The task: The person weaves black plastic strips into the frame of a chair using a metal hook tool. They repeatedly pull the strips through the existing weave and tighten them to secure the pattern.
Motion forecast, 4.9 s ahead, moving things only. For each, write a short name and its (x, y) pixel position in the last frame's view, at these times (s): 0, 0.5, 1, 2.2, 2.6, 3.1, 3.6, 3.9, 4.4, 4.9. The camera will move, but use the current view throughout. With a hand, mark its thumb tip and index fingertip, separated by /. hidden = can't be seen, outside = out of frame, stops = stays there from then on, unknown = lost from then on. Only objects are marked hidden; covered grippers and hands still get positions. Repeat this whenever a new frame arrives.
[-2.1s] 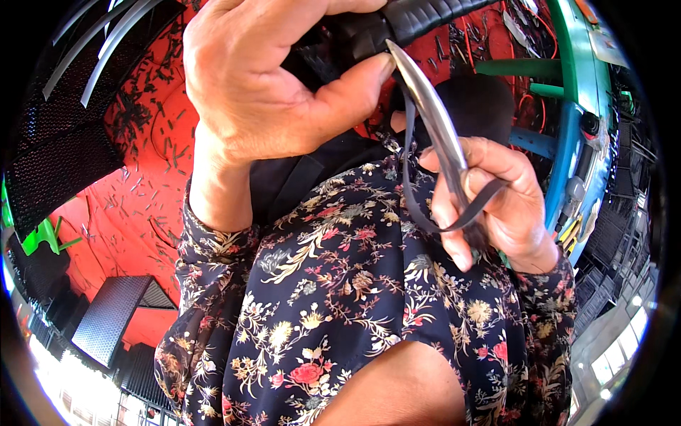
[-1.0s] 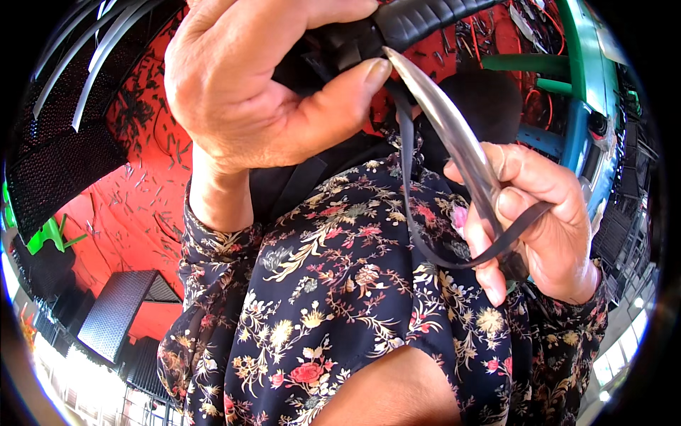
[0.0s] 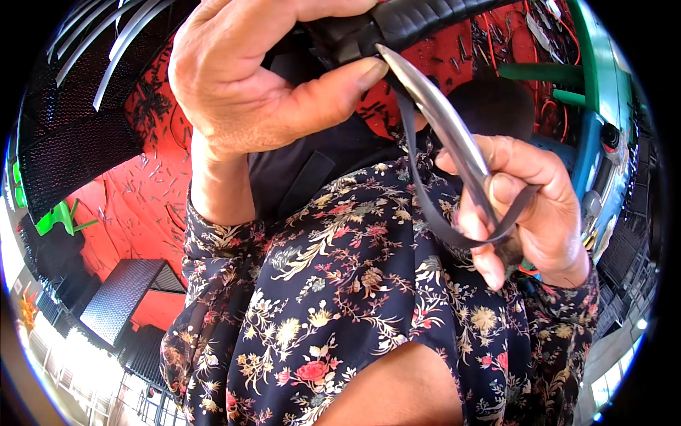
curved metal hook tool: (460, 146) (437, 152) (450, 141) (479, 158) (460, 155) (473, 170) (439, 152) (433, 137) (418, 128) (416, 113)
black plastic strip: (434, 224) (395, 239) (427, 243) (440, 257) (431, 252) (438, 276) (401, 262) (378, 247) (370, 228) (371, 232)
black woven chair: (402, 21) (403, 24) (412, 25) (405, 30) (414, 29) (418, 39) (421, 37) (427, 28) stops
left hand: (385, 58)/outside (396, 53)/outside (392, 59)/(381, 4) (395, 55)/(372, 8) (385, 66)/(363, 2) (389, 85)/(363, 12) (389, 93)/(375, 10) (396, 91)/(380, 3) (395, 85)/(379, 0) (395, 84)/outside
right hand: (503, 175)/(436, 160) (477, 181)/(419, 163) (486, 189)/(430, 151) (511, 166)/(462, 112) (492, 179)/(444, 112) (508, 193)/(465, 132) (467, 199)/(441, 113) (461, 183)/(437, 96) (432, 188)/(424, 118) (432, 169)/(429, 93)

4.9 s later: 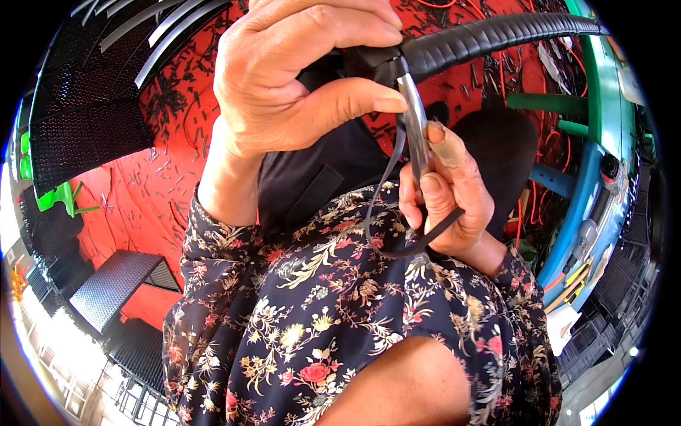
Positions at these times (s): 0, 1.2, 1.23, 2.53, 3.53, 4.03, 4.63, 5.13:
curved metal hook tool: (417, 133) (434, 111) (435, 110) (459, 121) (474, 163) (430, 148) (423, 126) (424, 133)
black plastic strip: (369, 236) (414, 232) (414, 231) (451, 228) (433, 188) (448, 142) stops
black woven chair: (428, 55) (429, 40) (429, 37) (451, 49) (433, 52) (400, 55) (396, 50) (400, 47)
left hand: (399, 107)/(387, 29) (406, 103)/outside (406, 104)/outside (426, 113)/outside (403, 108)/outside (339, 57)/outside (328, 36)/outside (327, 26)/outside
right hand: (428, 184)/(429, 116) (444, 157)/(416, 128) (442, 154)/(414, 127) (463, 151)/(435, 123) (476, 189)/(454, 162) (430, 169)/(416, 150) (416, 152)/(406, 134) (419, 151)/(408, 133)

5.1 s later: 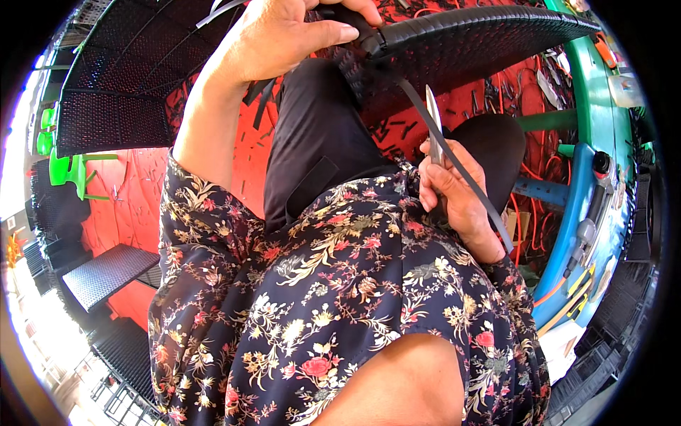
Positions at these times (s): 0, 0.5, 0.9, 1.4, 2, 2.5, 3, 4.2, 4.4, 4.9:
curved metal hook tool: (436, 144) (436, 150) (436, 148) (435, 146) (434, 147) (436, 147) (436, 146) (446, 158) (407, 154) (328, 95)
black plastic strip: (455, 162) (455, 162) (455, 162) (455, 162) (455, 162) (455, 162) (455, 162) (455, 162) (455, 162) (444, 93)
left hand: (348, 36)/outside (350, 31)/outside (352, 28)/outside (354, 26)/outside (354, 24)/outside (352, 25)/outside (351, 26)/outside (404, 178)/(405, 148) (414, 164)/(426, 158) (359, 92)/(359, 102)
right hand: (432, 162)/(420, 145) (431, 162)/(420, 148) (431, 162)/(421, 147) (429, 162)/(419, 147) (428, 162)/(419, 146) (429, 163)/(419, 146) (433, 163)/(421, 145) (437, 179)/(425, 164) (408, 188)/(399, 184) (436, 100)/(441, 81)

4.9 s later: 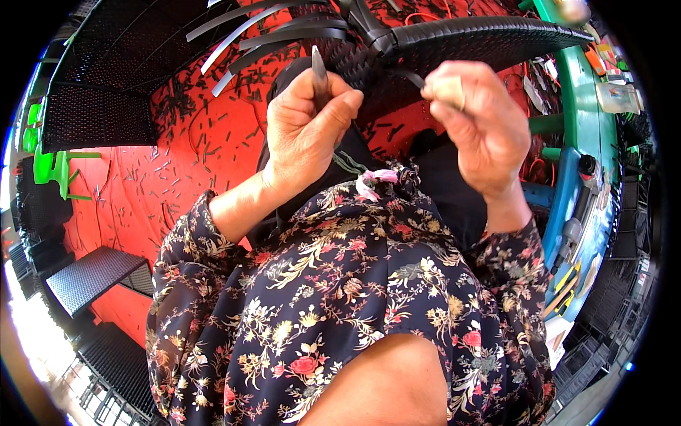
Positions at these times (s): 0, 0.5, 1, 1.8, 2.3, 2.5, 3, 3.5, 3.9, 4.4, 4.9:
curved metal hook tool: (322, 94) (334, 56) (319, 62) (311, 45) (323, 33) (305, 62) (323, 69) (327, 80) (338, 100) (340, 102) (367, 134)
black plastic strip: (436, 94) (381, 19) (414, 39) (439, 47) (428, 55) (423, 60) (411, 72) (438, 93) (442, 76) (411, 89) (414, 112)
left hand: (353, 92)/(352, 102) (366, 63)/(360, 59) (350, 58)/(351, 60) (356, 55)/(333, 53) (355, 45)/(335, 34) (335, 59)/(331, 50) (352, 72)/(353, 48) (352, 93)/(362, 57) (353, 106)/(378, 68) (367, 104)/(384, 86) (404, 125)/(404, 125)
right hand: (428, 101)/(433, 83) outside/(399, 3) (405, 14)/(411, 18) (431, 53)/(413, 25) (411, 69)/(400, 47) (384, 70)/(381, 51) (365, 56)/(366, 40) (387, 71)/(379, 53) (384, 63)/(380, 50) (393, 90)/(394, 80) (494, 66)/(463, 45)

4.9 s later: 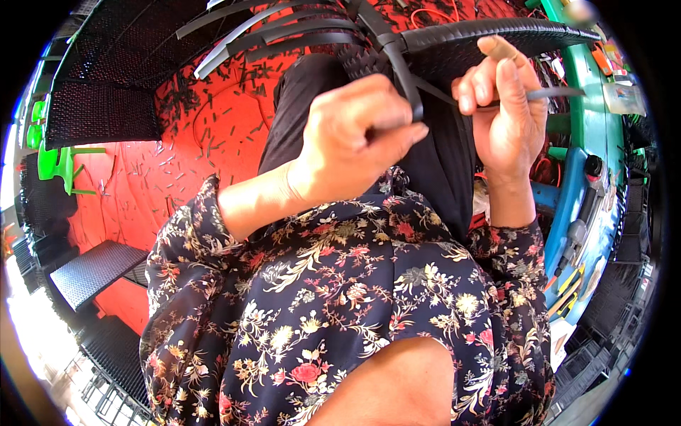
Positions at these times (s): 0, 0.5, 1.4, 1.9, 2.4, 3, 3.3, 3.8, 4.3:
curved metal hook tool: (370, 133) (342, 152) (367, 123) (302, 84) (306, 32) (329, 38) (329, 45) hidden hidden
black plastic strip: (419, 112) (501, 115) (413, 143) (359, 66) (338, 14) (348, 115) (348, 44) hidden hidden
black woven chair: (431, 55) (431, 55) (447, 62) (414, 59) (410, 77) (404, 78) (401, 75) (399, 76) (408, 80)
left hand: (409, 125)/(409, 124) (367, 142)/(384, 119) (387, 122)/(419, 98) (342, 83)/(354, 74) (344, 35)/(340, 40) (352, 48)/(358, 43) (352, 48)/(366, 35) (350, 15)/(353, 10) (370, 6)/(361, 10)
right hand: (502, 65)/(470, 42) (442, 96)/(449, 59) outside outside outside outside outside (382, 0)/outside (364, 41)/outside

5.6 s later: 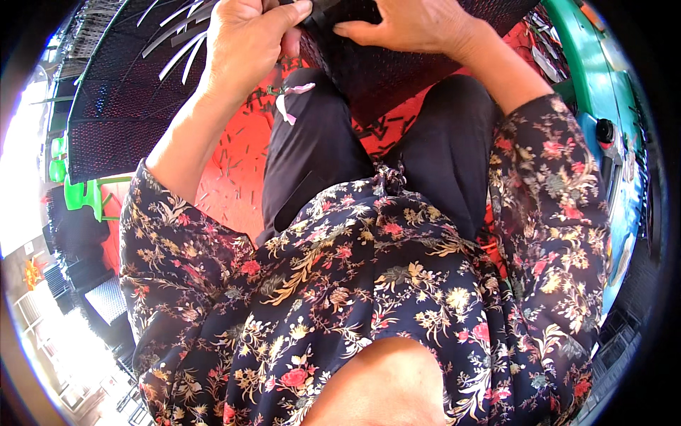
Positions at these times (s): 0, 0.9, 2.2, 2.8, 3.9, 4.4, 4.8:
curved metal hook tool: hidden (289, 21) (287, 24) (300, 9) (286, 8) (287, 10) (280, 14)
black plastic strip: hidden (315, 21) (310, 16) hidden (307, 5) (307, 6) outside
black woven chair: (381, 69) (382, 86) (380, 94) (381, 66) (385, 66) (385, 68) (382, 63)
left hand: (299, 7)/(297, 5) (308, 25)/(314, 25) (324, 32)/(328, 6) (335, 16)/(327, 11) (317, 22)/(310, 10) (320, 21)/(321, 11) (316, 23)/(315, 10)
right hand: (345, 28)/outside (356, 37)/outside (353, 30)/(360, 9) (363, 24)/outside (372, 27)/outside (374, 25)/outside (387, 17)/outside

